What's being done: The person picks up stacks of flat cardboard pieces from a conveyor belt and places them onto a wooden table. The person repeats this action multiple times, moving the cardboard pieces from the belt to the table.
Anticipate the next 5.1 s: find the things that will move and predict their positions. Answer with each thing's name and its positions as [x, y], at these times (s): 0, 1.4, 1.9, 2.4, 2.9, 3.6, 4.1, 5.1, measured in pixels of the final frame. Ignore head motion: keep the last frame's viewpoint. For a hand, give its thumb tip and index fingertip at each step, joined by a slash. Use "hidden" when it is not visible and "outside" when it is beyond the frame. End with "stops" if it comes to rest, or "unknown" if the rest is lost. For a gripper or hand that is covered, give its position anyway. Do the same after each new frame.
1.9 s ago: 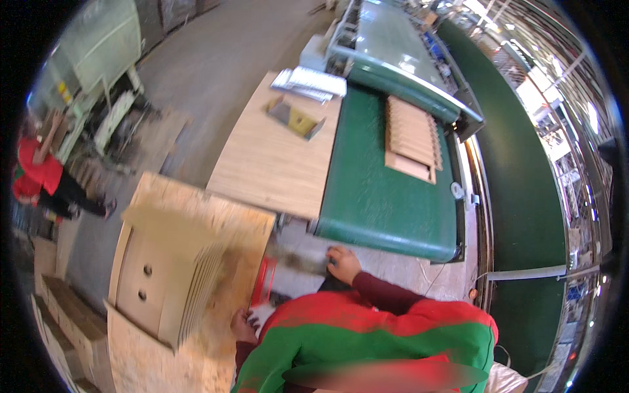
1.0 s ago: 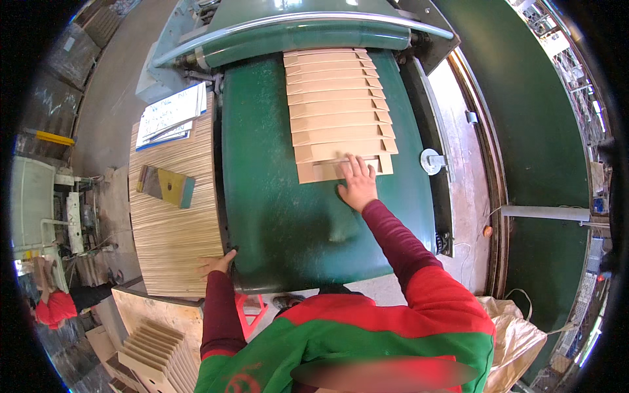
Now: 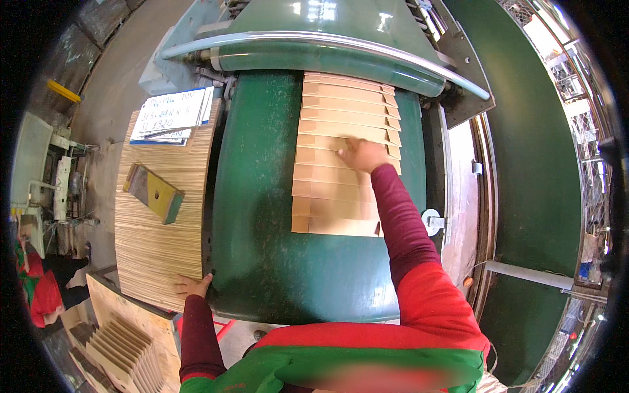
stack of brown cardboard pieces: [346, 172] [324, 201] [279, 308] [312, 243] [303, 242] [229, 271] [98, 351] [121, 352]
left hand: [211, 276]/[174, 275] [257, 319]/[252, 316] [268, 360]/[278, 354] [292, 302]/[304, 286] [298, 242]/[320, 242] [199, 365]/[200, 360] [192, 387]/[187, 391] [194, 384]/[188, 389]
right hand: [341, 153]/[351, 150] [323, 162]/[341, 141] [282, 268]/[306, 242] [310, 219]/[331, 195] [313, 277]/[326, 218] [236, 356]/[233, 325] [119, 385]/[117, 368] [128, 363]/[132, 349]

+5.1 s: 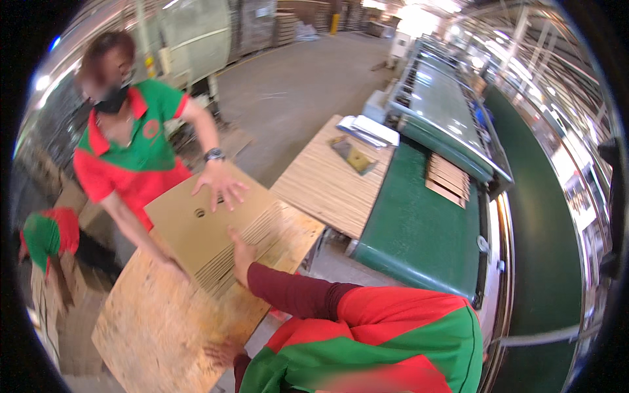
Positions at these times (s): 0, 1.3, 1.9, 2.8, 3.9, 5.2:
left hand: [224, 340]/[206, 343] [303, 234]/[290, 233] [296, 238]/[279, 235] [301, 242]/[271, 234] [305, 243]/[271, 232] [307, 240]/[278, 235]
right hand: [233, 228]/[237, 231] [439, 276]/[446, 278] [425, 287]/[436, 283] [429, 291]/[432, 288] [430, 278]/[432, 295] [421, 293]/[419, 304]

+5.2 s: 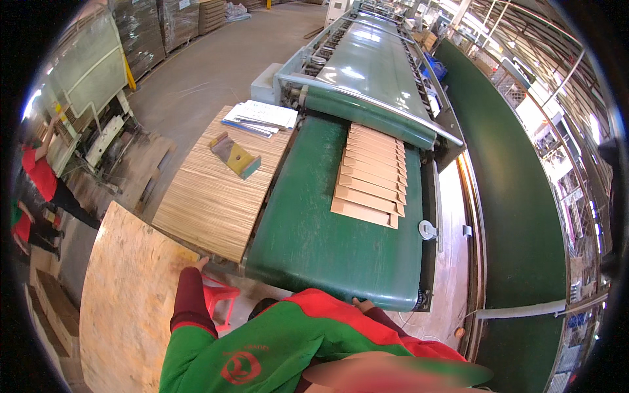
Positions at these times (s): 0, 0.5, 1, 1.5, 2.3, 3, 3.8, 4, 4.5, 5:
stack of brown cardboard pieces: [371, 175] [371, 175] [371, 175] [374, 184] [371, 190] [368, 189] [328, 239] [312, 259] [354, 205] [352, 206]
left hand: [207, 260]/[181, 260] [212, 260]/[178, 256] [208, 260]/[179, 253] [204, 285]/[189, 281] [341, 254]/[333, 255] [357, 240]/[359, 241] [284, 296]/[298, 292] [279, 316]/[289, 309] [343, 213]/[346, 213] [338, 199]/[348, 207]
right hand: [351, 297]/[353, 307] [354, 296]/[356, 307] [346, 280]/[348, 287] [350, 232]/[362, 218] [363, 196]/[369, 194] [364, 166]/[369, 155] [329, 222]/[344, 203] [319, 237]/[336, 216] [359, 170]/[370, 164] [352, 214]/[361, 186]

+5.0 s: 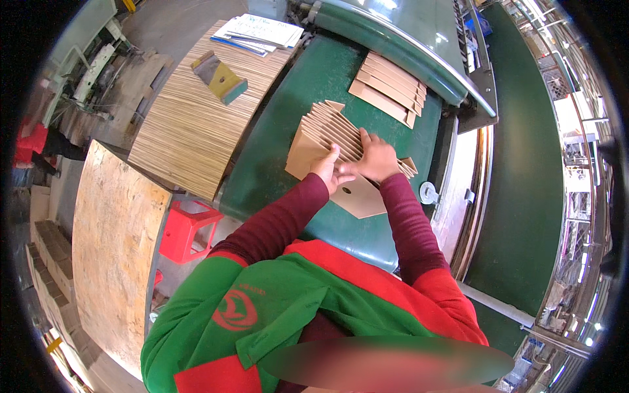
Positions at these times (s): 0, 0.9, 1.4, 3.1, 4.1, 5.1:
stack of brown cardboard pieces: [344, 157] [293, 177] [91, 215] [66, 210] [86, 212] [86, 212]
left hand: [331, 142]/[343, 151] [196, 181]/[207, 178] [78, 248]/[81, 233] [133, 273]/[128, 273] [132, 277]/[127, 278] [230, 186]/[203, 159]
right hand: [343, 164]/[363, 131] [308, 176]/[317, 152] [121, 238]/[105, 213] [73, 224]/[59, 214] [155, 239]/[147, 230] [333, 175]/[354, 167]

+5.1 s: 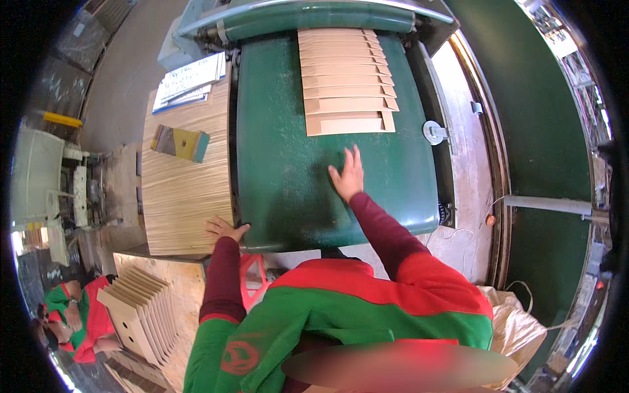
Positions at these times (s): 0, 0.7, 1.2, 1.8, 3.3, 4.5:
stack of brown cardboard pieces: [346, 84] [341, 78] [339, 87] [338, 90] [305, 209] [321, 149]
left hand: [249, 227]/[212, 216] [248, 237]/[212, 225] [249, 241]/[213, 227] [251, 245]/[214, 232] [302, 262]/[312, 260] [297, 134]/[329, 141]
right hand: [332, 168]/[348, 149] [334, 96]/[345, 92] [333, 72]/[342, 64] [330, 55]/[336, 40] [304, 172]/[329, 148] [341, 156]/[339, 100]

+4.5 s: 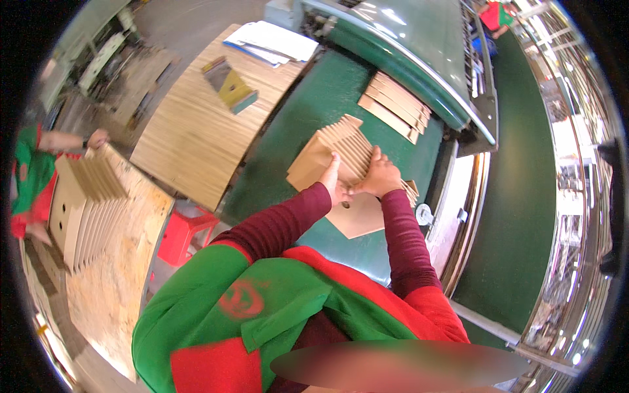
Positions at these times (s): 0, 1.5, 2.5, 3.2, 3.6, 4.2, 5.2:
stack of brown cardboard pieces: [349, 175] [39, 270] [51, 253] [39, 232] [39, 232] hidden hidden
left hand: [332, 150]/[346, 171] [108, 298]/[109, 294] [112, 280]/[114, 276] [143, 259]/[145, 257] [206, 194]/[203, 184] [236, 200]/[218, 162] [234, 198]/[216, 163]
right hand: [353, 189]/[380, 147] [62, 231]/[67, 218] [81, 224]/[90, 218] [190, 247]/[193, 246] [306, 282]/[303, 281] [335, 240]/[338, 238] [320, 251]/[349, 243]

